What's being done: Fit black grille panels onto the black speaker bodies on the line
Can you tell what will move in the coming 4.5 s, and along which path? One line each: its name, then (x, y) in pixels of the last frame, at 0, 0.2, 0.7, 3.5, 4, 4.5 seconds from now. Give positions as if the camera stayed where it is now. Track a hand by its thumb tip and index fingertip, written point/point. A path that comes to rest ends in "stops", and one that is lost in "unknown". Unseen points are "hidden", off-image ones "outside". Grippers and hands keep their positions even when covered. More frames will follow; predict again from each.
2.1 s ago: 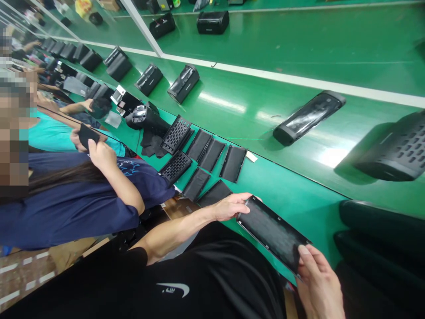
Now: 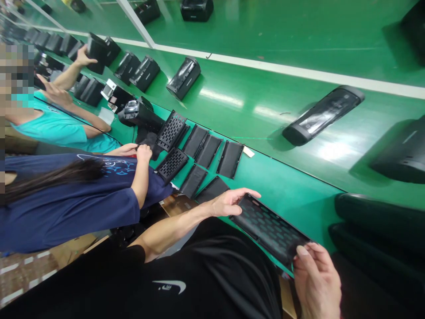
black grille panel: (270, 230) (271, 230) (269, 229) (236, 193) (240, 191) (253, 204)
black speaker body: hidden hidden hidden (263, 225) (288, 215) (251, 230)
left hand: (243, 216)/(261, 197) (243, 218)/(261, 197) (245, 215)/(261, 197) (218, 178)/(254, 195) (222, 186)/(252, 199) (236, 203)/(272, 212)

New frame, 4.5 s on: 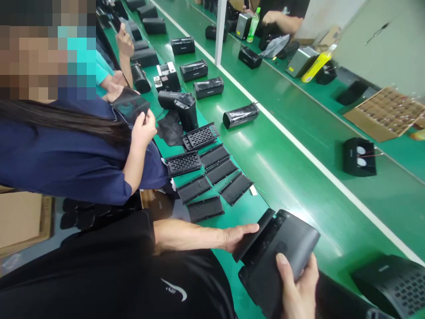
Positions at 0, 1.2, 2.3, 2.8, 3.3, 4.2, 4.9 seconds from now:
black grille panel: (253, 236) (273, 247) (248, 293) (254, 276) (274, 255) (355, 224) (355, 224)
black speaker body: (279, 260) (269, 252) (260, 284) (249, 277) (266, 256) (345, 223) (345, 223)
black grille panel: (236, 188) (236, 188) (236, 188) (236, 188) (236, 188) (239, 188) (254, 253)
left hand: (242, 229)/(265, 250) (217, 204)/(239, 220) (240, 255)/(243, 236) (246, 241)/(240, 234) (256, 222)/(248, 215) (232, 184)/(231, 183) (251, 226)/(255, 223)
right hand: (279, 252)/(306, 251) (271, 281)/(269, 265) (263, 308)/(267, 294) (261, 288)/(253, 281) unknown

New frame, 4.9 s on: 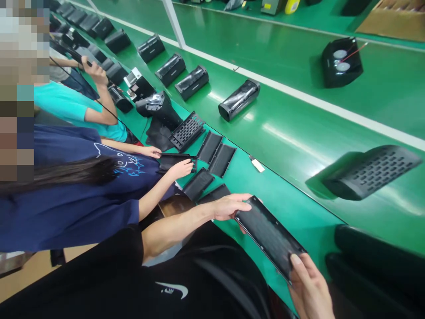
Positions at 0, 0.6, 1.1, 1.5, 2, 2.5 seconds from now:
black grille panel: (271, 236) (272, 242) (274, 243) (271, 245) (272, 244) (275, 244)
left hand: (255, 211)/(262, 205) (252, 222)/(264, 209) (252, 222)/(264, 210) (257, 222)/(265, 212) (256, 218)/(259, 208) (252, 224)/(267, 212)

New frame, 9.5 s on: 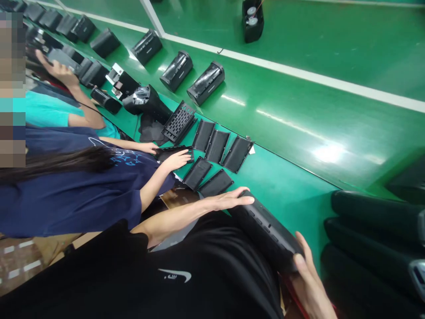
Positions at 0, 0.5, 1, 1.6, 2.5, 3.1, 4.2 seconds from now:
black grille panel: (259, 243) (267, 227) (311, 161) (358, 128) stops
black speaker body: (267, 231) (264, 229) (305, 159) (350, 130) stops
black grille panel: (237, 154) (237, 154) (240, 150) (238, 152) (272, 215) (280, 228) (282, 223)
left hand: (252, 201)/(251, 192) (256, 198)/(251, 193) (243, 162)/(242, 165) (228, 160)/(227, 160) (256, 193)/(255, 192) (258, 202)/(252, 206) (258, 204)/(255, 202)
right hand: (294, 252)/(295, 236) (287, 245)/(284, 234) (312, 174)/(304, 175) unknown

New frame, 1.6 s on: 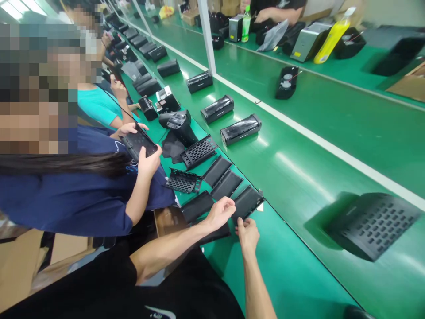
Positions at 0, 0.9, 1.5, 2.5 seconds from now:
black grille panel: (246, 204) (263, 307) outside outside
left hand: (234, 207)/(233, 206) (252, 271)/(252, 264) (252, 282)/(244, 281) (251, 283)/(248, 276)

